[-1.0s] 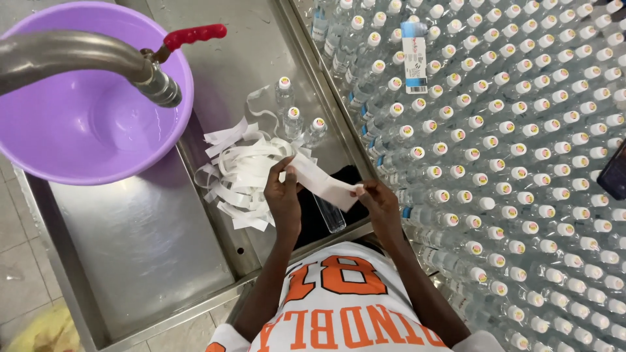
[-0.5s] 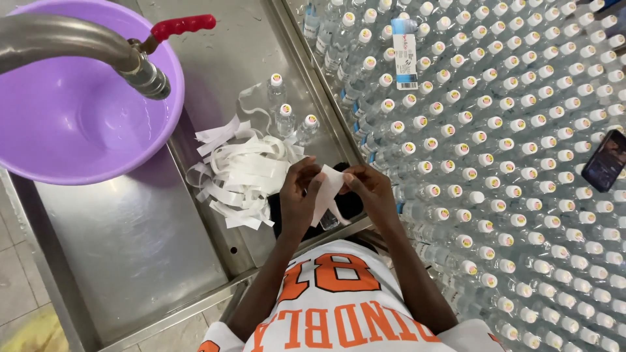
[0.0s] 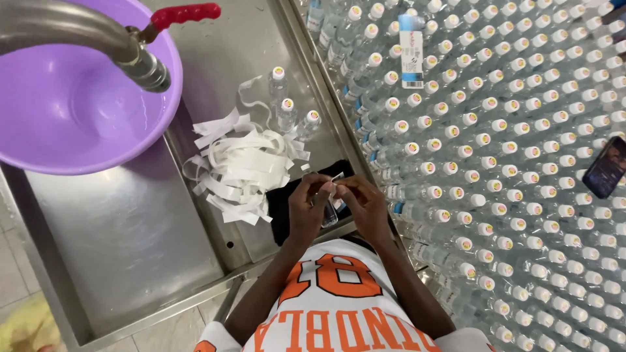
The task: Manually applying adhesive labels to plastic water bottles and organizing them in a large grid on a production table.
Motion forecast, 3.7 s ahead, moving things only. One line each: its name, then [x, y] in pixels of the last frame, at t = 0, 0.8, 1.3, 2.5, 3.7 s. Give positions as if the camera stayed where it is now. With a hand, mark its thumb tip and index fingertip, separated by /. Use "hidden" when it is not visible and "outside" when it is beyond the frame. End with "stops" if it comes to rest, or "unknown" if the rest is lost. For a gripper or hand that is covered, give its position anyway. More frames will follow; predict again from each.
blue and white printed label: [335, 195] [349, 170] [317, 177] [274, 210] [315, 205]
white backing paper strip: [334, 192] [280, 175] hidden hidden hidden
clear water bottle with white cap: [328, 206] [328, 206] [328, 206] [303, 203] [313, 188]
left hand: [327, 185]/[331, 181] [233, 170]/[238, 169] [250, 178]/[242, 178] [256, 203]/[280, 194] [310, 204]/[309, 207]
right hand: [338, 187]/[333, 185] [394, 175]/[388, 173] [333, 185]/[325, 178] [296, 207]/[309, 194] [322, 206]/[322, 208]

